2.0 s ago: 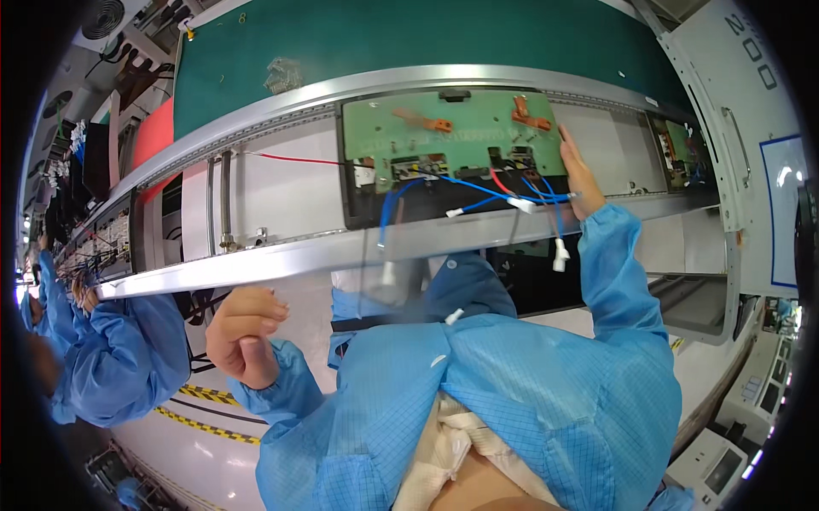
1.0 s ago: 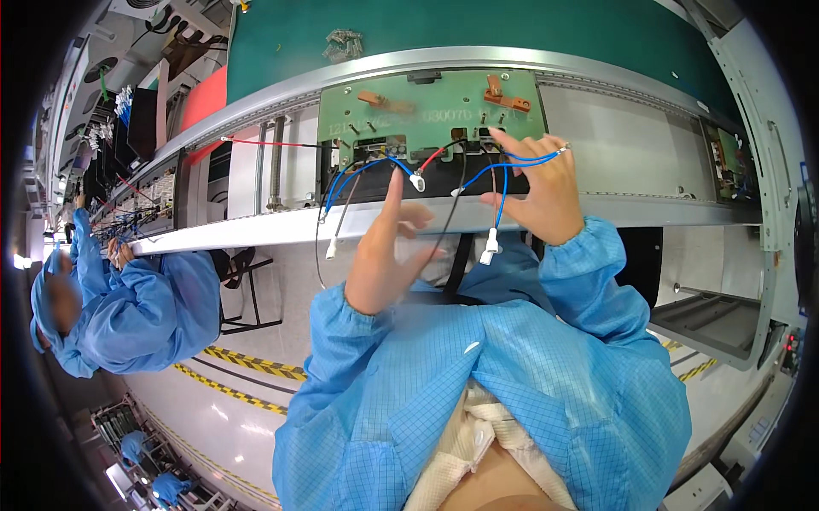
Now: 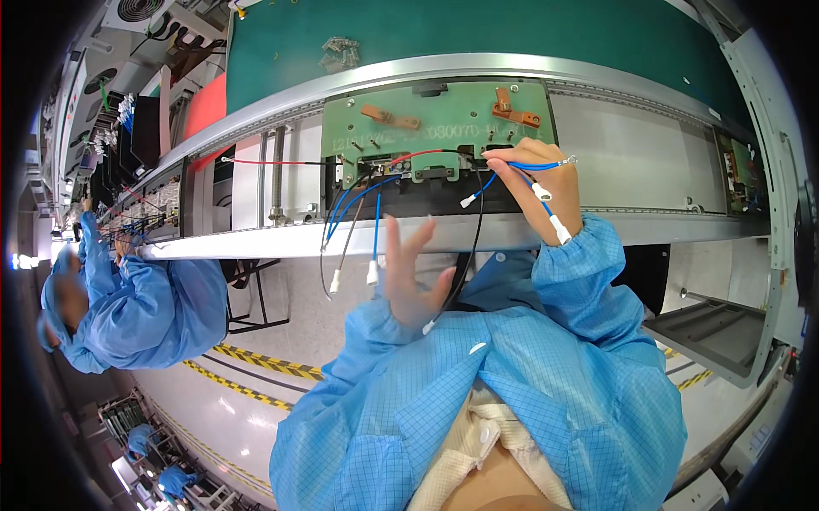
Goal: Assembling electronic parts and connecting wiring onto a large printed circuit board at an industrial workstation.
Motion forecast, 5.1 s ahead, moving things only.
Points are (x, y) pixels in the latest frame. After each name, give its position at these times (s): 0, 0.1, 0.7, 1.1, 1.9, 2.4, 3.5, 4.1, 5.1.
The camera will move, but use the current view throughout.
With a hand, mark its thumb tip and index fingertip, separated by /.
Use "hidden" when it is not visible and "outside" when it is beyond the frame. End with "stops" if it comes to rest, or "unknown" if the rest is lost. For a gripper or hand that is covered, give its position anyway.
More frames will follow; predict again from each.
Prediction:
bundle of blue, red and black wires: (514, 166) (516, 167) (513, 158) (520, 137) (546, 139) (537, 135) (539, 100) (538, 115) (537, 124)
left hand: (442, 266)/(385, 231) (445, 269)/(413, 227) (482, 173)/(464, 123) (500, 148)/(506, 135) (539, 137)/(539, 128) (535, 141)/(538, 128) (555, 106)/(538, 107) (546, 123)/(531, 125) (529, 159)/(527, 156)
right hand: (497, 163)/(493, 154) (497, 163)/(494, 154) (493, 157)/(490, 146) (491, 150)/(495, 135) (495, 143)/(504, 140) (500, 139)/(506, 146) (567, 126)/(569, 118) (554, 113)/(551, 103) (541, 105)/(536, 102)

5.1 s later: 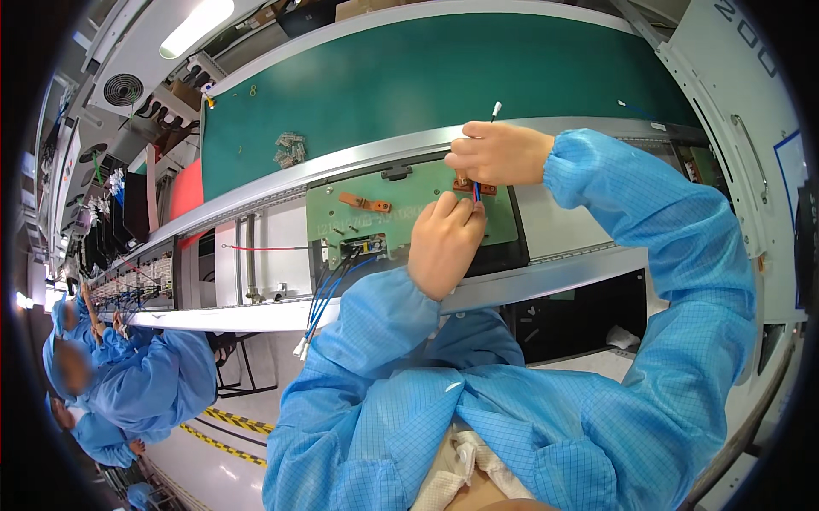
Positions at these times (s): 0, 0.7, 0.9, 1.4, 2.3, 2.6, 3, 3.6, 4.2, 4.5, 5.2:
bundle of blue, red and black wires: (476, 189) (481, 190) (485, 183) (499, 179) (510, 192) (511, 193) (504, 202) (506, 182) (524, 187) stops
bundle of blue, red and black wires: (328, 284) (328, 284) (328, 284) (328, 284) (328, 284) (328, 284) (328, 284) (328, 284) (328, 284) (328, 284) (368, 262)
left hand: (476, 220)/(474, 218) (480, 223)/(478, 221) (485, 223)/(483, 223) (493, 225)/(494, 219) (498, 278)/(492, 252) (497, 278)/(495, 254) (488, 283)/(485, 257) (432, 333)/(442, 331) (362, 365)/(366, 361) (280, 369)/(281, 364) (368, 289)/(372, 276)
right hand: (483, 168)/(479, 166) (481, 186)/(475, 171) (486, 187)/(492, 172) (513, 174)/(511, 162) (505, 136)/(501, 123) (508, 143)/(498, 139) (559, 219)/(541, 222) (512, 212)/(502, 233) (514, 242)/(502, 235) (501, 293)/(497, 265) (403, 252)/(403, 242)

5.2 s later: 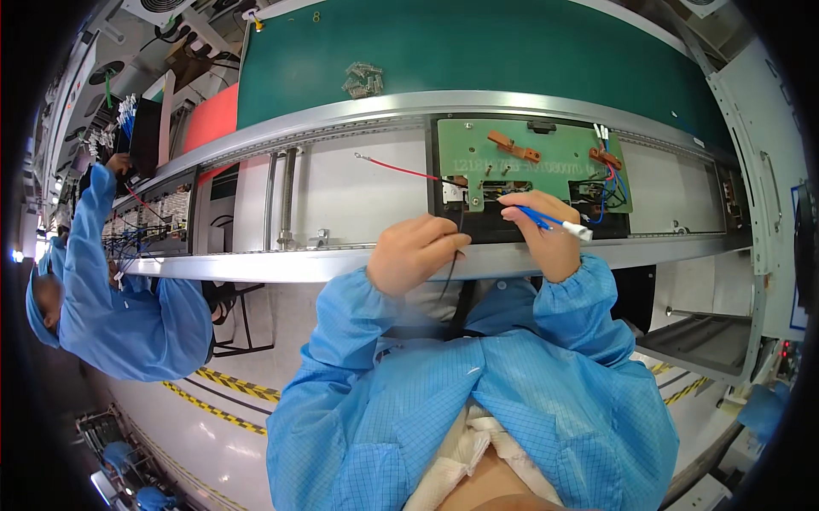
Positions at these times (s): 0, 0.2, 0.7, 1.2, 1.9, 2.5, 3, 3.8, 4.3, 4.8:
bundle of blue, red and black wires: (530, 213) (530, 208) (525, 209) (519, 191) (528, 164) (559, 169) (553, 147) (536, 139) (527, 136) (491, 95)
left hand: (454, 250)/(466, 235) (440, 213)/(439, 199) (431, 197)/(434, 187) (476, 175)/(474, 171) (507, 182)/(498, 158) (564, 181)/(551, 163) (563, 157)/(554, 149) (545, 139)/(536, 133) (534, 142)/(522, 128) (498, 117)/(474, 101)
right hand: (506, 212)/(507, 202) (505, 206)/(506, 195) (500, 206)/(499, 194) (507, 188)/(507, 168) (517, 167)/(519, 164) (523, 175)/(527, 177) (519, 165)/(531, 185) (530, 165)/(539, 181) (526, 167)/(539, 182) (490, 136)/(496, 141)

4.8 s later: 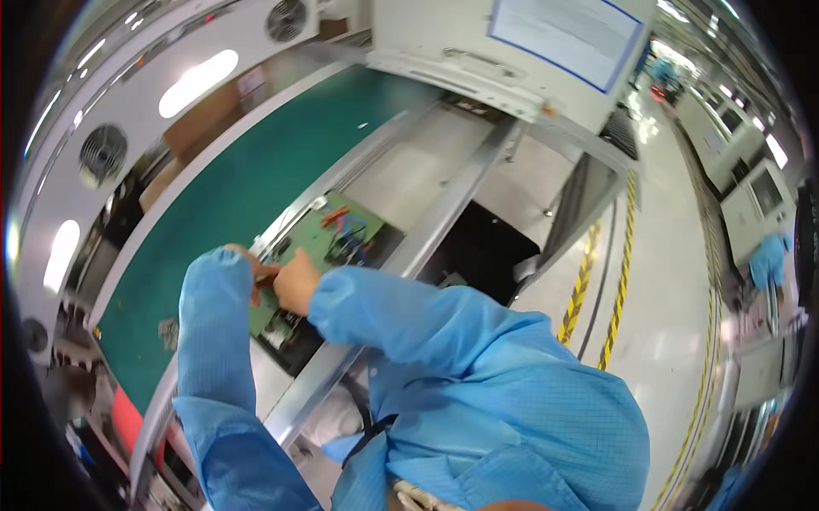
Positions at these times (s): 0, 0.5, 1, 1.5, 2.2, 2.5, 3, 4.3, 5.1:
bundle of blue, red and black wires: (269, 262) (292, 240) (296, 281) (313, 287) (317, 277) (317, 278) (322, 272) (375, 181) (375, 181)
left hand: (272, 286)/(254, 288) (281, 264)/(265, 267) (302, 278)/(301, 274) (311, 258)/(301, 262) (303, 245)/(293, 232) (302, 248)/(295, 238) (308, 245)/(305, 241) (291, 356)/(270, 337) (347, 313)/(333, 289)
right hand: (286, 296)/(294, 294) (288, 285)/(294, 282) (311, 298)/(325, 297) (313, 217)/(319, 208) (301, 237)/(301, 229) (306, 240)/(305, 239) (312, 218)/(301, 211) (456, 250)/(445, 229) (358, 367)/(340, 360)

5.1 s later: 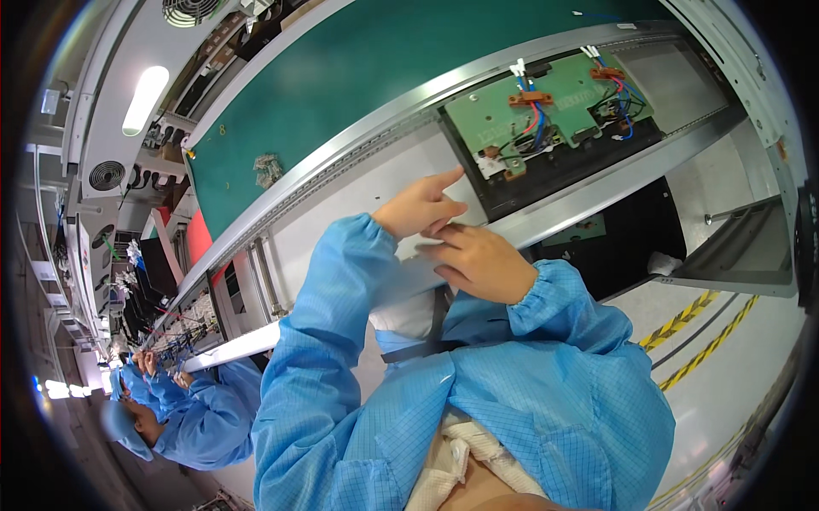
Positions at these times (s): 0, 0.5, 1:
left hand: (463, 209)/(460, 172) (512, 174)/(525, 150) (208, 485)/(184, 509)
right hand: (445, 272)/(430, 257) (514, 175)/(522, 169) (564, 137)/(573, 135)

